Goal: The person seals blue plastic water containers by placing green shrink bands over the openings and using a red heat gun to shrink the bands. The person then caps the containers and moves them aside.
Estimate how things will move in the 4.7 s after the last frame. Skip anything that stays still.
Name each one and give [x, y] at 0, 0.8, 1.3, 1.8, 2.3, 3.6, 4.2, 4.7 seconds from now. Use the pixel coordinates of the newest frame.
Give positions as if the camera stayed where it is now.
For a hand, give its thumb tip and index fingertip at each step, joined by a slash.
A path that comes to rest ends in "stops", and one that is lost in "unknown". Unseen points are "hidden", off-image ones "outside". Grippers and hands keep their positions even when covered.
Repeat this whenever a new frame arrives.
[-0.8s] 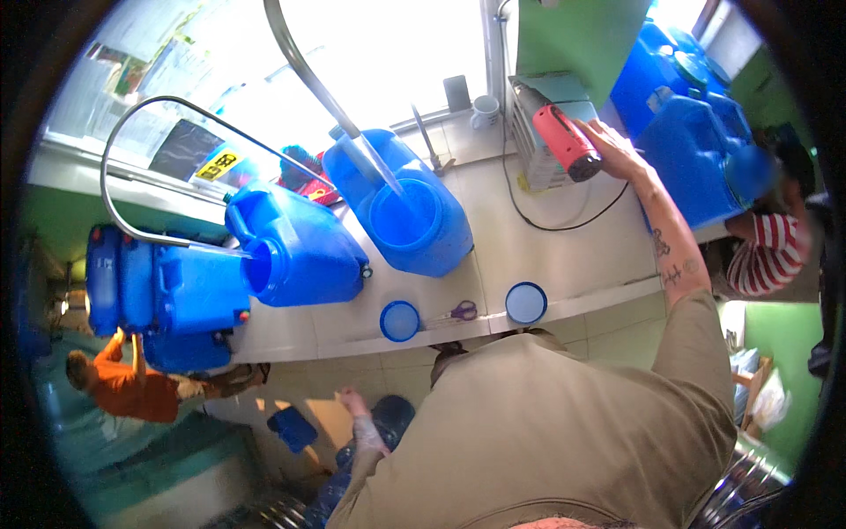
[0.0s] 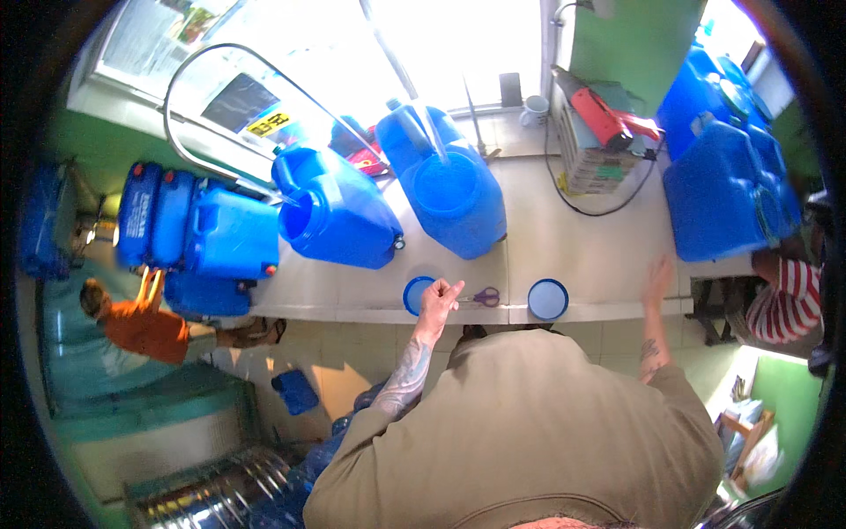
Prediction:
left hand: [461, 283]/[446, 295] [491, 278]/[471, 288] [411, 236]/[407, 256] [397, 258]/[400, 279] [378, 260]/[381, 238] [472, 201]/[400, 183] [481, 202]/[404, 180] [476, 200]/[406, 181]
right hand: [651, 261]/[666, 253] [580, 368]/[581, 369] [611, 308]/[617, 300] [619, 290]/[627, 275] [621, 290]/[629, 272] [585, 266]/[590, 247] [565, 274]/[570, 250] [572, 281]/[574, 257]

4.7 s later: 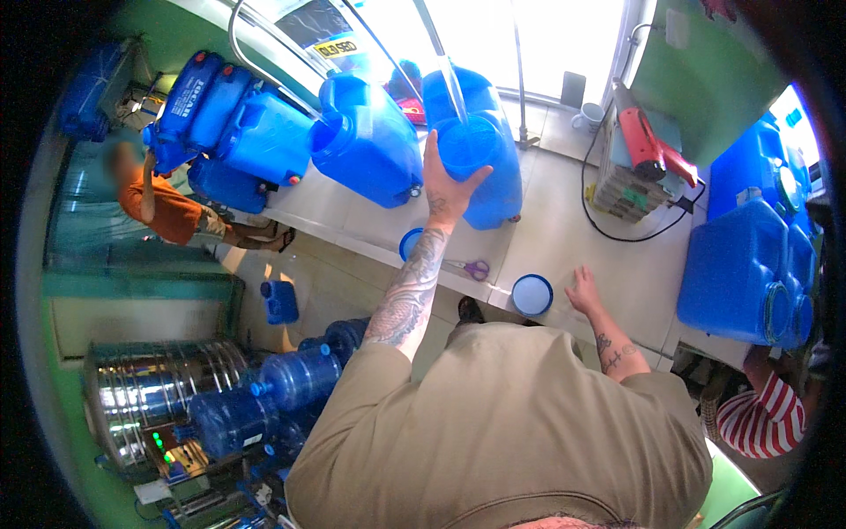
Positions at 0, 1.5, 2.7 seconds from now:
left hand: [490, 171]/[432, 132] [417, 118]/[431, 106] [439, 148]/[444, 124]
right hand: [567, 291]/[578, 270] [575, 227]/[590, 209] [583, 267]/[603, 258]

